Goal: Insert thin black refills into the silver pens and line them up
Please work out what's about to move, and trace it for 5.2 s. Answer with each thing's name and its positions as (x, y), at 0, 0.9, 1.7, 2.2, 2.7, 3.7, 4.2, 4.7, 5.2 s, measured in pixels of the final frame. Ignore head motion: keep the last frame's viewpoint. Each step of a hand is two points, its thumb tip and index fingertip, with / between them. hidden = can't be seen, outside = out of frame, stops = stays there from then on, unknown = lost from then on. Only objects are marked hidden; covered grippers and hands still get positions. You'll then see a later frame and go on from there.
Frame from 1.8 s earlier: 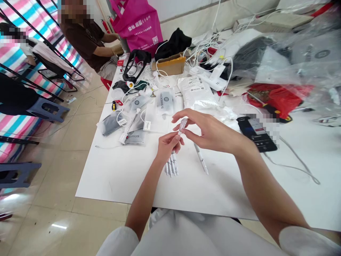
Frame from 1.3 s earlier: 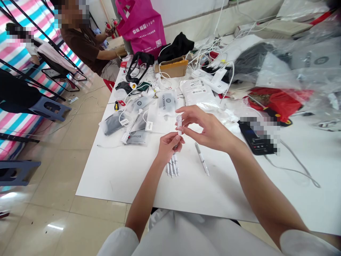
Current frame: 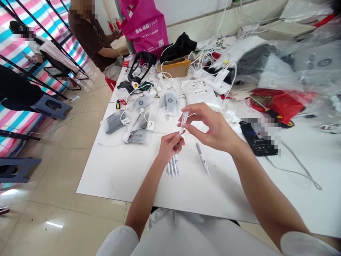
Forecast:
white and silver pen: (184, 120) (208, 139) (212, 139) (213, 138) (212, 135) (196, 142) (197, 140) (195, 144) (203, 143)
silver pen grip section: (176, 146) (181, 146) (181, 146) (181, 146) hidden hidden hidden (183, 143) (181, 135)
thin black refill: (181, 133) (195, 138) (196, 139) (196, 138) (198, 140) hidden hidden hidden (192, 139)
left hand: (179, 134)/(185, 135) (191, 143)/(193, 140) (190, 143)/(192, 140) (191, 142)/(194, 140) (192, 143)/(194, 141) (189, 143)/(189, 141) (190, 143)/(190, 140) (194, 146)/(189, 143) (188, 138)/(186, 136)
right hand: (183, 128)/(179, 111) (200, 138)/(199, 140) (204, 137)/(203, 138) (214, 131)/(210, 133) (218, 129)/(217, 132) (196, 143)/(194, 142) (197, 143)/(195, 140) (196, 146)/(189, 142) (199, 142)/(195, 142)

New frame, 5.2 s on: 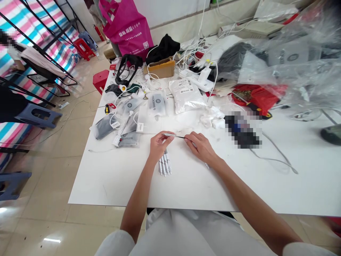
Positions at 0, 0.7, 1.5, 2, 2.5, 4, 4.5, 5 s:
white and silver pen: (191, 141) (191, 141) (191, 143) (194, 139) (200, 139) (190, 145) (191, 145) (188, 147)
silver pen grip section: (169, 134) (168, 134) (171, 126) (155, 134) (195, 169) (164, 141) (162, 136) (165, 140)
thin black refill: (181, 137) (181, 136) (181, 136) (185, 132) (189, 131) (179, 140) (178, 139) (176, 142)
left hand: (175, 137)/(174, 135) (173, 135)/(174, 134) (174, 130)/(176, 125) (164, 136)/(162, 137) (199, 170)/(196, 171) (174, 136)/(175, 137) (159, 129)/(169, 128) (155, 127)/(171, 127)
right hand: (187, 141)/(183, 140) (186, 140)/(183, 139) (185, 141)/(183, 142) (190, 138)/(188, 139) (193, 135)/(191, 136) (185, 143)/(182, 143) (185, 143)/(182, 143) (183, 145)/(181, 145)

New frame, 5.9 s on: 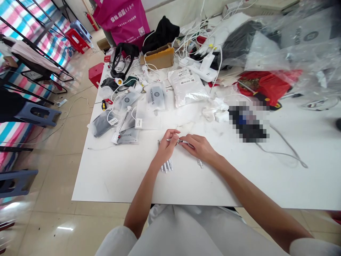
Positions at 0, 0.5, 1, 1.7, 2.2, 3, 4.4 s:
white and silver pen: (185, 143) (186, 141) (184, 138) (182, 138) (183, 139) (189, 134) (219, 139)
silver pen grip section: (170, 141) (175, 139) (173, 136) (172, 136) (172, 135) (172, 134) (212, 143)
left hand: (177, 135)/(180, 134) (186, 143)/(181, 139) (183, 139)/(180, 136) (182, 139)/(179, 136) (181, 139)/(179, 136) (176, 135)/(175, 133) (158, 127)/(159, 126)
right hand: (182, 144)/(180, 142) (184, 143)/(182, 141) (185, 142)/(181, 139) (185, 141)/(181, 139) (185, 140)/(184, 141) (190, 133)/(189, 130) (238, 116)/(231, 129)

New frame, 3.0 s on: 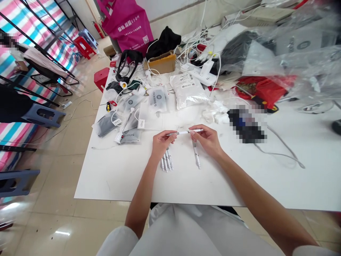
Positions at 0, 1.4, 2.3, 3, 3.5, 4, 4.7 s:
white and silver pen: (189, 132) (218, 138) (160, 157) (170, 158) stops
silver pen grip section: (174, 134) (212, 143) (168, 143) stops
white and silver pen: (196, 154) (196, 154) (196, 154) (186, 154) (193, 129) (186, 136) (180, 138)
silver pen grip section: (194, 144) (194, 144) (194, 144) (191, 145) (195, 119) (183, 129) (176, 138)
left hand: (177, 135)/(177, 132) (160, 127)/(161, 126) (165, 133)/(164, 135) (179, 148)/(177, 146) unknown
right hand: (191, 133)/(190, 130) (236, 117)/(230, 130) (176, 164)/(169, 155) (193, 152)/(199, 152) (198, 127)/(201, 126) (189, 136)/(189, 134) (184, 141)/(183, 139)

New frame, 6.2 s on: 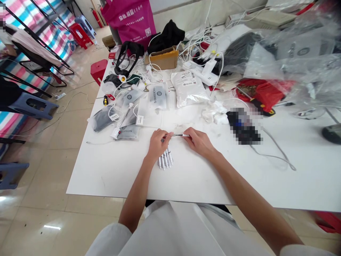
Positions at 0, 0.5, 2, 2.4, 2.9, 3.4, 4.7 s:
white and silver pen: (186, 135) (192, 130) (192, 131) (182, 135) (181, 132) (187, 128) (192, 130)
silver pen grip section: (165, 137) (157, 131) (165, 139) (168, 140) (172, 143) stops
thin black refill: (178, 135) (179, 128) (178, 133) (175, 136) (177, 137) (181, 135) (182, 133)
left hand: (173, 134)/(170, 140) (165, 128)/(165, 129) (173, 136)/(175, 134) (174, 137)/(175, 136) (181, 140)/(183, 137) stops
right hand: (184, 137)/(183, 136) (190, 131)/(186, 130) (188, 134)/(184, 133) (184, 139)/(177, 132) (179, 136)/(177, 126) (183, 132)/(183, 118) (187, 129)/(189, 132)

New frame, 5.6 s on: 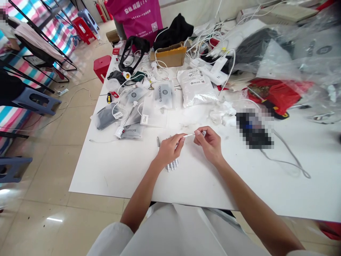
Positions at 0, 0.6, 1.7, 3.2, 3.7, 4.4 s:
white and silver pen: (201, 133) (197, 135) (195, 141) (205, 135) stops
thin black refill: (189, 135) (188, 137) (187, 140) (194, 144) stops
left hand: (184, 140)/(188, 137) (185, 141)/(189, 138) (185, 143)/(184, 142) (191, 147)/(189, 146) stops
right hand: (196, 132)/(197, 135) (193, 134)/(192, 136) (186, 138)/(189, 145) (221, 120)/(202, 127) (218, 122)/(201, 131) (222, 122)/(207, 127)

